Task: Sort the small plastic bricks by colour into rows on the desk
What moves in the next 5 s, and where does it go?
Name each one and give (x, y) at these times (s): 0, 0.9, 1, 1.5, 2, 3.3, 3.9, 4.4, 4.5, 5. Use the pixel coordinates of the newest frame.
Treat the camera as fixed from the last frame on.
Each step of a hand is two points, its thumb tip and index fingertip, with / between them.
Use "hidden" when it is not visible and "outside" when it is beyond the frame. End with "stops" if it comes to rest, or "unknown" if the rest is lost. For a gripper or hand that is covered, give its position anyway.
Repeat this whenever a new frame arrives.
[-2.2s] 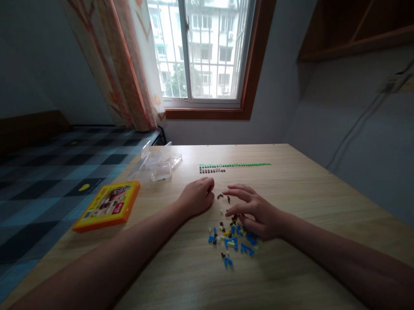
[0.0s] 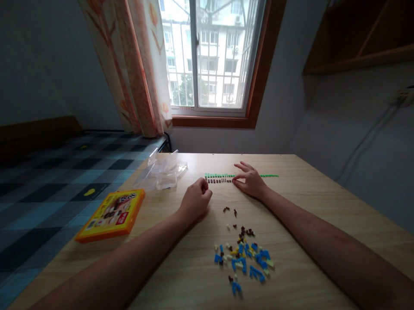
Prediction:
small brown brick: (235, 210) (235, 210) (235, 210) (236, 197) (239, 182) (235, 181) stops
small brown brick: (235, 214) (235, 214) (235, 214) (236, 200) (238, 187) (238, 187) (239, 187) (237, 181) stops
right hand: (235, 182)/(233, 181) (233, 192)/(234, 192) (235, 203)/(237, 202) (236, 199)/(239, 197) (240, 182)/(239, 184) (238, 182)/(235, 182) (240, 187)/(239, 188) (240, 181)/(237, 182) stops

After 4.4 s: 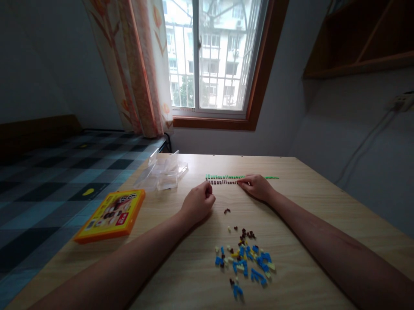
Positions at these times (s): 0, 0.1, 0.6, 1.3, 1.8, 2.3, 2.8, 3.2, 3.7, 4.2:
small brown brick: (228, 210) (228, 210) (228, 210) (228, 210) (228, 210) (228, 210) (228, 210) (240, 197) (245, 189) (241, 184)
right hand: (240, 183)/(237, 184) (240, 183)/(237, 183) (240, 183)/(235, 183) (240, 182)/(237, 184) (241, 181)/(237, 182) (236, 202)/(232, 203) (231, 213)/(230, 212) (245, 197)/(241, 200) (249, 185)/(247, 186) (245, 186)/(241, 187)

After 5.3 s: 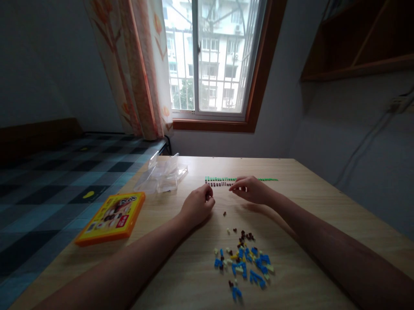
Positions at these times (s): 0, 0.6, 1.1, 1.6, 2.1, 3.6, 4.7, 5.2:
small brown brick: (224, 214) (224, 213) (247, 188) (244, 186) (241, 185) stops
left hand: (209, 200)/(211, 200) (210, 200)/(211, 199) (209, 199)/(211, 199) (210, 200)/(211, 199) (210, 200)/(211, 200) (216, 205)/(217, 205) (228, 227)/(218, 221) (234, 227)/(232, 228)
right hand: (235, 192)/(230, 193) (228, 213)/(225, 216) (251, 186)/(249, 190) (246, 183)/(243, 185) (245, 186)/(242, 189) (244, 185)/(241, 185) (245, 222)/(241, 221) (246, 231)/(241, 229)

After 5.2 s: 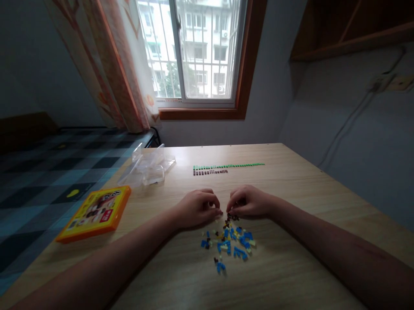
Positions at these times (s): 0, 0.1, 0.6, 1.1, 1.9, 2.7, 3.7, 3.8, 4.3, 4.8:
small brown brick: (221, 213) (222, 212) (218, 209) (216, 202) (216, 202) hidden hidden hidden hidden hidden
small brown brick: (228, 216) (228, 216) (227, 216) (225, 202) (223, 203) (219, 204) hidden hidden hidden hidden
small brown brick: hidden hidden hidden hidden (228, 217) (228, 217) (227, 207) stops
small brown brick: hidden hidden hidden hidden hidden (226, 222) (226, 222) (226, 222) (226, 222) (218, 208)
left hand: (220, 212)/(218, 213) (219, 212)/(223, 214) (219, 206)/(218, 213) (213, 196)/(214, 202) (213, 203)/(215, 205) (213, 205)/(215, 207) (217, 212)/(221, 211) (218, 214)/(225, 214) (212, 218)/(228, 222) (208, 207)/(220, 209)
right hand: (232, 215)/(227, 214) (231, 214)/(227, 213) (232, 215)/(226, 215) (228, 203)/(225, 204) (226, 204)/(225, 204) (231, 211)/(229, 210) (232, 207)/(227, 209) (233, 202)/(228, 204) (234, 205)/(231, 206) (233, 207)/(234, 213)

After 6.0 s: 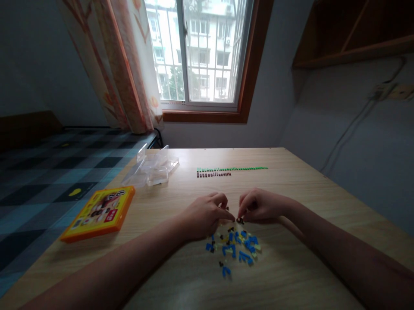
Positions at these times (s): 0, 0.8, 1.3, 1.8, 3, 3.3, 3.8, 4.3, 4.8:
small brown brick: (238, 220) (238, 219) (234, 207) (234, 207) hidden hidden hidden hidden hidden
small brown brick: hidden hidden (243, 223) (243, 222) (231, 207) hidden hidden hidden hidden
left hand: (223, 221)/(237, 222) (214, 203)/(226, 203) (213, 199)/(223, 198) (212, 199)/(222, 198) (210, 202)/(216, 202) (210, 201)/(217, 201) (211, 201)/(217, 201) (216, 205)/(217, 205) (221, 215)/(213, 213)
right hand: (245, 221)/(238, 221) (241, 222)/(240, 220) (236, 204)/(233, 205) (246, 224)/(247, 222) (233, 203)/(228, 202) (229, 203)/(227, 205) (229, 205)/(226, 207) (237, 221)/(233, 223) (239, 229)/(234, 232)

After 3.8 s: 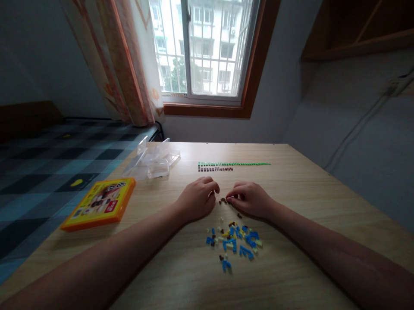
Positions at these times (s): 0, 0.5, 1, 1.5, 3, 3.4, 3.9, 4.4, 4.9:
left hand: (211, 195)/(218, 195) (216, 199)/(218, 199) (221, 209)/(214, 207) (221, 208)/(214, 205) (224, 214)/(214, 208) (224, 218)/(214, 208) (218, 231)/(213, 213) (213, 233)/(213, 213) (212, 223)/(210, 211)
right hand: (229, 200)/(227, 201) (238, 216)/(234, 217) (239, 224)/(234, 226) (241, 223)/(231, 225) (245, 222)/(234, 228) (243, 231)/(224, 236) (242, 229)/(224, 235) (240, 214)/(225, 216) (241, 213)/(231, 216)

